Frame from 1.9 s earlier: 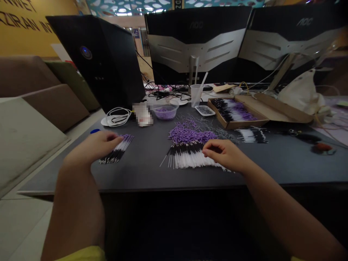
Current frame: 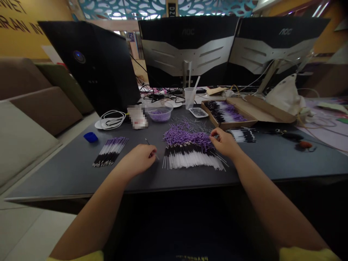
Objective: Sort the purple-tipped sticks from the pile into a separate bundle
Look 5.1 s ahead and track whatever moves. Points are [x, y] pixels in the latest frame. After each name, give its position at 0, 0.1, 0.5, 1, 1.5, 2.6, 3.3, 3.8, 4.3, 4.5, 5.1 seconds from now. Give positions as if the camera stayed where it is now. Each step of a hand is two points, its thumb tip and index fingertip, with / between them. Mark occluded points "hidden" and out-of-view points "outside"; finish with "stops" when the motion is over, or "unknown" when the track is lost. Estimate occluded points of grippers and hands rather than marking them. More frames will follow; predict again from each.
clear pen refill with black ink: [148, 144] [159, 154] [162, 156] [163, 157] [167, 158] [176, 162] [180, 165] [180, 161] [174, 152] [175, 154] [175, 157]
small purple plastic stick: [213, 136] [213, 136] [213, 135] [214, 133] [201, 138] [185, 154] [186, 163] [184, 160] [182, 152] [182, 155] [183, 164]
left hand: [154, 155]/[157, 157] [157, 154]/[159, 157] [164, 156]/[165, 159] [167, 158]/[167, 159] [173, 158]/[173, 159] [180, 165]/[182, 167] [181, 170]/[179, 176] [177, 164]/[173, 168] [173, 155]/[175, 151] [174, 158]/[176, 153] [174, 158]/[178, 153]
right hand: [211, 138]/[211, 137] [211, 137]/[211, 136] [212, 136]/[211, 135] [214, 132]/[217, 131] [200, 141]/[203, 137] [190, 151]/[190, 152] [186, 159]/[182, 162] [184, 155]/[182, 159] [216, 141]/[212, 136] [217, 140]/[214, 141] [217, 134]/[220, 136]

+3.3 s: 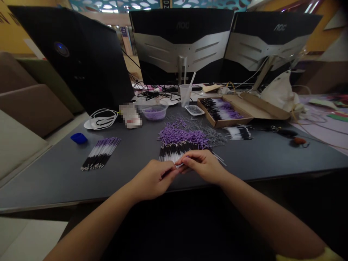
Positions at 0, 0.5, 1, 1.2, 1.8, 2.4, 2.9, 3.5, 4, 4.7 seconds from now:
clear pen refill with black ink: [175, 167] [176, 162] [169, 152] [171, 154] [171, 158] [175, 161] [177, 156] [178, 156] [179, 157] [179, 151]
small purple plastic stick: [182, 165] [180, 161] [178, 152] [178, 155] [180, 165] [181, 169] hidden hidden hidden hidden
thin metal spring: hidden hidden hidden hidden [215, 133] [221, 128] [192, 139] [189, 144] [185, 152] hidden
left hand: [177, 172]/[175, 178] [173, 165]/[169, 169] [168, 155]/[170, 151] [169, 159]/[172, 153] [170, 159]/[174, 153] [173, 164]/[177, 159] [173, 165]/[181, 156] [174, 166]/[181, 156] [176, 166]/[181, 155] [167, 154]/[166, 153]
right hand: [182, 160]/[178, 164] [180, 156]/[178, 160] [213, 140]/[209, 134] [214, 139]/[212, 139] [214, 133]/[217, 135] [220, 126]/[225, 129] [195, 141]/[193, 135] [197, 140]/[193, 134] [189, 150]/[185, 140] [195, 147]/[196, 150]

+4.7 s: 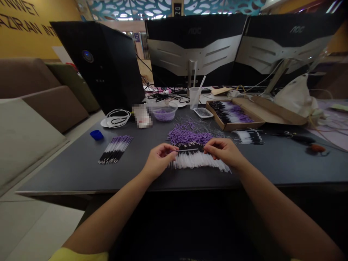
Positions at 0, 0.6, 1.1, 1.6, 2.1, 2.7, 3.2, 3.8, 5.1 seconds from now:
clear pen refill with black ink: [188, 150] [177, 156] [110, 136] [109, 141] hidden hidden hidden hidden hidden
clear pen refill with black ink: hidden [167, 160] [167, 160] [167, 160] [168, 154] [164, 152] [163, 147] [166, 149] [172, 150]
left hand: [177, 152]/[176, 152] [166, 143]/[163, 139] [122, 131]/[123, 128] [120, 134]/[117, 128] [170, 154]/[168, 154] [162, 157]/[160, 159] [161, 150]/[160, 152] [164, 151]/[169, 151] [172, 153]/[173, 152]
right hand: [204, 147]/[205, 151] [197, 160]/[199, 165] [202, 151]/[205, 159] [206, 148]/[208, 155] [223, 130]/[223, 134] [225, 138]/[223, 138] [224, 139]/[223, 140] [224, 138]/[222, 137] [214, 142]/[214, 143]

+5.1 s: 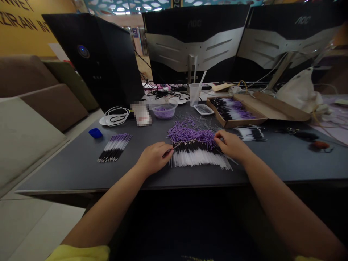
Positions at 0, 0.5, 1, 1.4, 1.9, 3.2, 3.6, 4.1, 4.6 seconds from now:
clear pen refill with black ink: [172, 148] [179, 156] [181, 160] [182, 159] [182, 158] [180, 152] [180, 153] [179, 153] [177, 147]
small purple plastic stick: [215, 138] [201, 145] [191, 153] [193, 151] [192, 152] [186, 152] [187, 153] [186, 153] [186, 143]
left hand: [172, 151]/[173, 150] [181, 159]/[182, 158] [183, 162]/[186, 162] [183, 162]/[185, 161] [182, 161]/[184, 161] [178, 155]/[181, 153] [178, 156]/[182, 155] [179, 157]/[182, 155] [175, 151]/[178, 146]
right hand: [215, 140]/[214, 140] [203, 144]/[201, 143] [197, 149]/[196, 148] [201, 147]/[200, 147] [201, 150]/[198, 149] [223, 144]/[218, 143] [228, 147]/[226, 147] [227, 145]/[225, 144] [226, 138]/[226, 138]

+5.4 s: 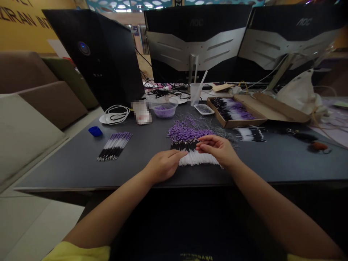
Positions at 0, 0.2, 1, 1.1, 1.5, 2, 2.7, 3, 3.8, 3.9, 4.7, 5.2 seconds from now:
clear pen refill with black ink: [186, 153] [188, 153] [189, 153] [189, 152] [190, 154] [186, 143] [153, 144] [110, 133] [105, 144] [106, 145] hidden hidden
thin metal spring: [198, 143] [199, 145] [196, 149] [195, 150] [199, 149] hidden hidden hidden hidden hidden hidden hidden
left hand: [178, 160]/[188, 154] [180, 162]/[189, 154] [180, 161]/[189, 153] [180, 161]/[189, 152] [182, 161]/[188, 154] [172, 145]/[169, 143] [147, 124]/[145, 121] [118, 125]/[118, 120] [117, 137]/[111, 139] [118, 140]/[111, 142] [125, 136]/[120, 139] [172, 157]/[169, 157]
right hand: [201, 146]/[200, 139] [205, 142]/[207, 140] [203, 149]/[203, 145] [202, 152]/[198, 144] [204, 147]/[202, 145] [208, 141]/[207, 141] [201, 151]/[202, 153] [201, 151]/[201, 154] [201, 152]/[200, 155] [201, 152]/[201, 155] [210, 141]/[209, 145] [217, 138]/[216, 138]

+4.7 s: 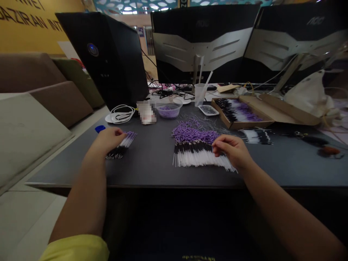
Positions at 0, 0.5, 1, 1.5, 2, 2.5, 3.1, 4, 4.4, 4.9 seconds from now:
clear pen refill with black ink: [174, 157] [176, 154] [174, 152] [165, 147] [162, 142] [166, 144] [185, 155] [188, 159] stops
small purple plastic stick: hidden hidden [222, 138] [226, 137] [225, 135] [218, 139] [199, 153] [196, 158] [195, 158] [195, 161]
left hand: [130, 135]/[126, 138] [177, 157]/[173, 157] [173, 156]/[170, 157] [162, 151]/[160, 152] [157, 149]/[160, 148] [167, 151]/[171, 149] [185, 159]/[186, 158] [184, 162]/[186, 161] stops
right hand: [215, 142]/[214, 146] [222, 140]/[221, 139] [222, 140]/[221, 141] [226, 134]/[227, 134] [222, 134]/[224, 135] [219, 139]/[219, 138] [201, 151]/[199, 154] [199, 156]/[195, 157] [197, 157]/[193, 159] [197, 160]/[192, 163]

